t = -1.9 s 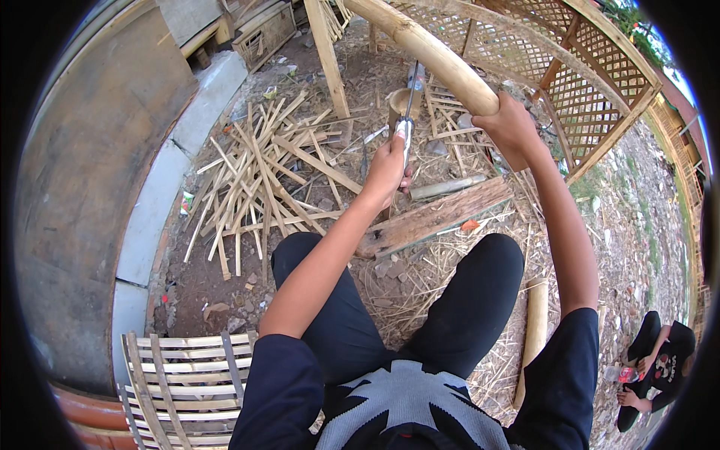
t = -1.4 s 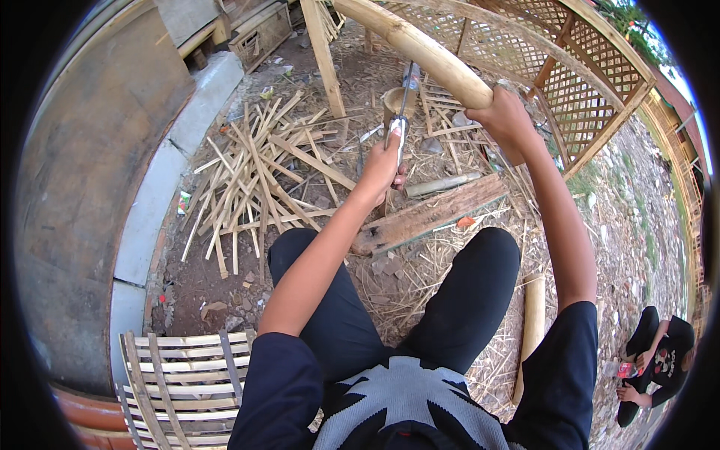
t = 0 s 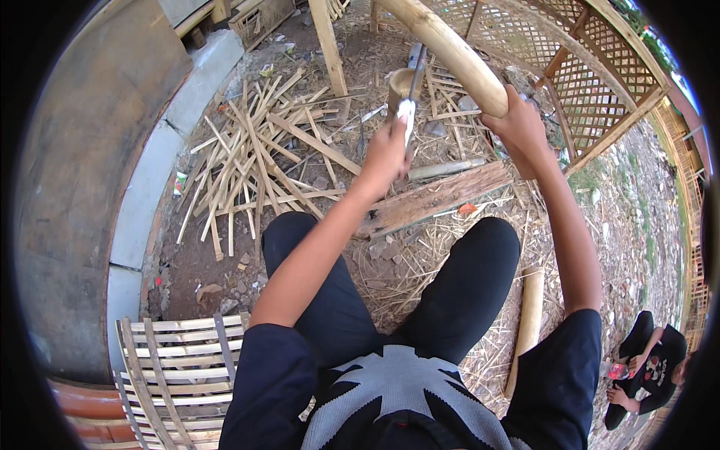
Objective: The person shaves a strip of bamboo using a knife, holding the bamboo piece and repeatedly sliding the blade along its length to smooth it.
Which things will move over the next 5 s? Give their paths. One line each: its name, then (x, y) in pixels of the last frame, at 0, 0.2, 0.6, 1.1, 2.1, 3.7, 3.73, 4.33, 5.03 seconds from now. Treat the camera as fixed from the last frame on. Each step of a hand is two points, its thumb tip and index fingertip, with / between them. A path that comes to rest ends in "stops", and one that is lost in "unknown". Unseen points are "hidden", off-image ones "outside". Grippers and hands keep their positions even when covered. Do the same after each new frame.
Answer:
large knife with silver handle: (412, 90) (413, 88) (423, 96) (407, 90) (402, 95) (399, 108) (400, 106) (401, 112) (391, 128)
thick bamboo pole: (464, 63) (475, 54) (464, 55) (444, 56) (453, 50) (496, 73) (458, 89) (559, 32) (503, 58)
left hand: (400, 114)/(405, 137) (405, 116)/(411, 137) (414, 125)/(423, 147) (403, 113)/(408, 138) (401, 124)/(399, 150) (395, 129)/(398, 152) (396, 128)/(399, 151) (399, 143)/(400, 165) (389, 156)/(390, 175)
right hand: (487, 100)/(507, 82) (496, 105)/(514, 84) (492, 107)/(508, 88) (473, 107)/(490, 87) (480, 105)/(496, 84) (487, 108)/(501, 89) (474, 130)/(488, 112) (537, 36)/(555, 34) (493, 80)/(513, 71)

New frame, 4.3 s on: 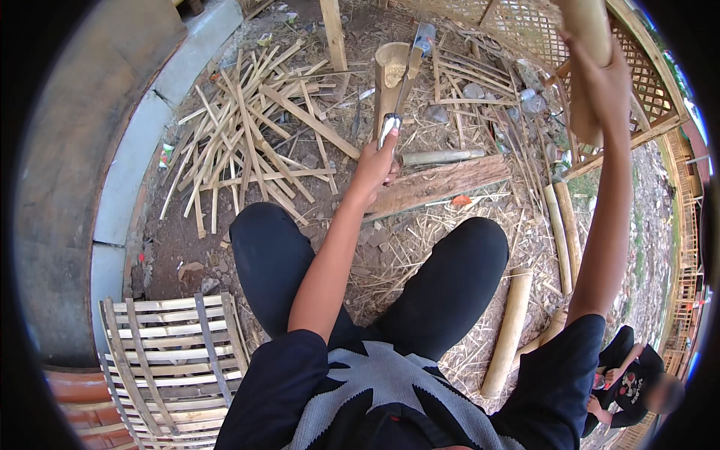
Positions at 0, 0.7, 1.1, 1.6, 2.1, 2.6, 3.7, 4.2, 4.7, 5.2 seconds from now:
large knife with silver handle: (401, 96) (389, 111) (396, 117) (388, 139) (388, 174) (383, 172) (373, 188) stops
thick bamboo pole: (589, 39) (523, 53) (478, 87) (529, 68) (464, 135) (495, 116) (463, 143) (515, 197) (513, 207) (515, 210)
thin bamboo strip: hidden hidden hidden (442, 98) (442, 98) (442, 98) (442, 98) (442, 98) (442, 98) (455, 183)
left hand: (396, 129)/(395, 153) (383, 141)/(382, 161) (388, 144)/(386, 168) (381, 163)/(376, 181) (386, 182)/(379, 199) (378, 185)/(372, 202) (360, 198)/(360, 219) (352, 202)/(356, 220) (347, 214)/(337, 212) (355, 216)/(341, 208)
right hand: (566, 38)/(584, 40) (508, 74)/(529, 68) (467, 122)/(486, 102) (513, 82)/(532, 78) (461, 176)/(477, 166) (459, 153)/(475, 145) (461, 200)/(480, 191) (487, 232)/(498, 240) (484, 224)/(502, 216) (460, 199)/(464, 197)

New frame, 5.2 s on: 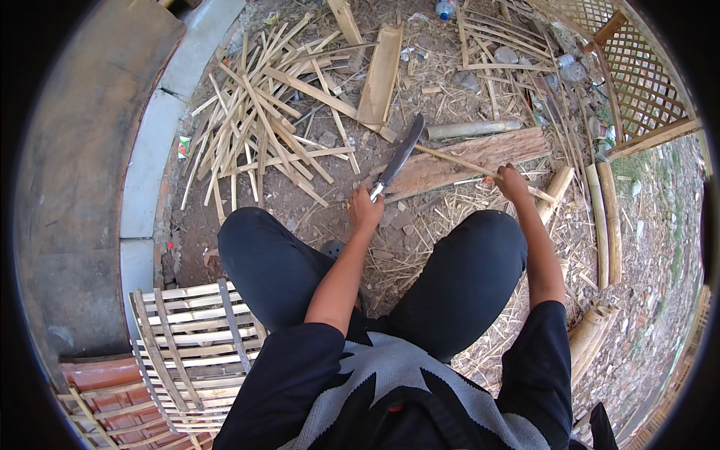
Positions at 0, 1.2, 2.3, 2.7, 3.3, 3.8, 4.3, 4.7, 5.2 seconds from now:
large knife with silver handle: (394, 166) (379, 181) stops
thin bamboo strip: (480, 170) (302, 44) (294, 50) (292, 59) (296, 61) (292, 68) (296, 64) (293, 64) (311, 66)
left hand: (380, 196)/(366, 187) (282, 29)/(288, 33) (221, 53)/(232, 37) (217, 52)/(223, 56) (213, 51)/(222, 57) (219, 50)/(226, 62) (230, 51)/(243, 54) (235, 49)/(242, 55) (277, 40)/(275, 41)
right hand: (495, 178)/(500, 176) (406, 99)/(424, 88) (420, 96)/(431, 75) (413, 96)/(417, 100) (421, 89)/(420, 116) (417, 99)/(416, 121) (411, 109)/(412, 102) (410, 116)/(411, 105) (409, 138)/(417, 122)

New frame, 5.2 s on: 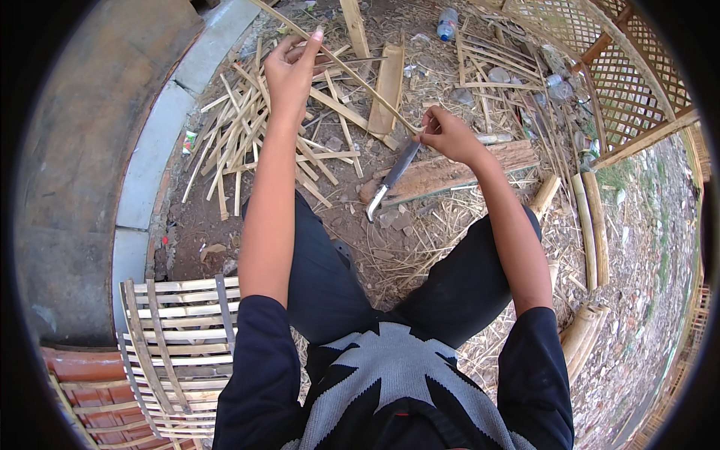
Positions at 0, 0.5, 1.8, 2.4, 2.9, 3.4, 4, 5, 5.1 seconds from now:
large knife with silver handle: (395, 173) (395, 173) (420, 178) (428, 180) (417, 179) (411, 182) (422, 173) (406, 211) (406, 201)
thin bamboo strip: (343, 65) (351, 77) (396, 94) (417, 108) (392, 123) (406, 134) (401, 136) (392, 151) (389, 150)
left hand: (323, 36)/(315, 39) (351, 61)/(347, 60) (402, 82)/(396, 81) (430, 82)/(430, 98) (377, 59)/(386, 83) (425, 81)/(416, 102) (415, 56)/(413, 84) (387, 58)/(397, 94) (384, 54)/(391, 88)
right hand: (418, 139)/(426, 126) (409, 171)/(425, 180) (412, 189)/(412, 201) (415, 203)/(420, 214) (408, 203)/(413, 216) (401, 207)/(410, 217) (410, 196)/(420, 205) (397, 233)/(409, 238) (398, 230)/(409, 236)

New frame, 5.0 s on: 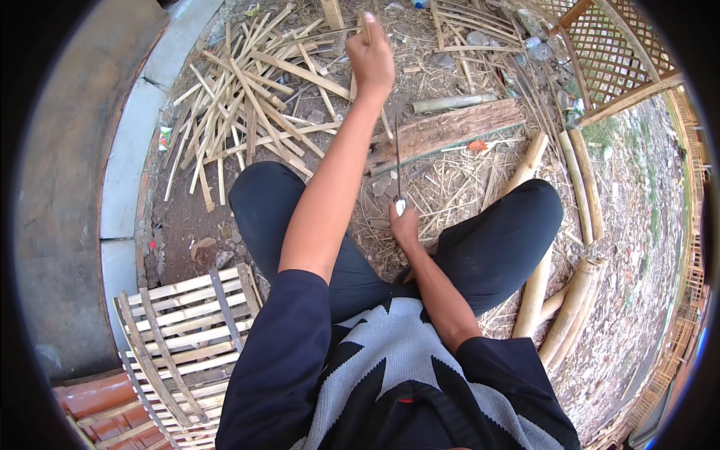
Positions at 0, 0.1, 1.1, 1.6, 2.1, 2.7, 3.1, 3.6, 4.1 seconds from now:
large knife with silver handle: (398, 174) (397, 164) (393, 176) (384, 187) (417, 141) (403, 140) stops
thin bamboo strip: (381, 110) (378, 110) (374, 115) (360, 122) (338, 72) (340, 45) (359, 42) (377, 37) (367, 31)
left hand: (369, 17)/(381, 53) (365, 14)/(374, 47) (352, 18)/(362, 50) (333, 21)/(348, 55) outside/(301, 27) (151, 71)/(169, 85) (145, 78)/(175, 70) (203, 64)/(225, 45) (207, 31)/(234, 15)
right hand: (390, 199)/(402, 203) (391, 196)/(402, 201) (390, 204)/(401, 209) (378, 212)/(390, 212) (403, 169)/(414, 170) (501, 68)/(477, 63) (503, 69)/(492, 69) (512, 70)/(502, 67) (515, 74)/(505, 72)

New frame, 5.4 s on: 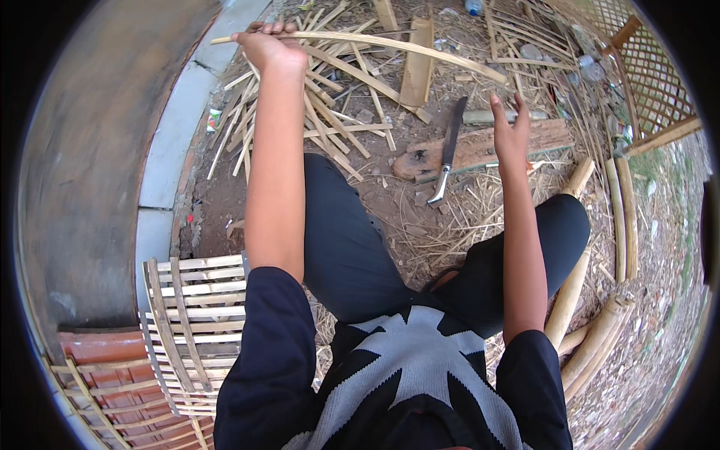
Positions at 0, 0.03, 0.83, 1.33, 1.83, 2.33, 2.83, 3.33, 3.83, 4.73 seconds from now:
thin bamboo strip: (371, 39) (376, 42) (338, 83) hidden hidden hidden hidden hidden hidden hidden
left hand: (230, 39)/(260, 26) (230, 37)/(259, 25) (232, 73)/(255, 73) (382, 14)/(385, 19) (378, 59)/(372, 61) (375, 77)/(364, 80) (384, 81)/(375, 82) (423, 114)/(412, 116) (422, 108)/(412, 96) (423, 87)/(417, 87)
right hand: (495, 98)/(514, 96) (495, 97)/(517, 94) (400, 102)/(393, 101) (428, 130)/(437, 124) (422, 183)/(429, 173) (417, 190)/(425, 184) (454, 112)/(456, 97) (575, 162)/(566, 158) (536, 218)/(531, 216) (518, 206)/(511, 204)

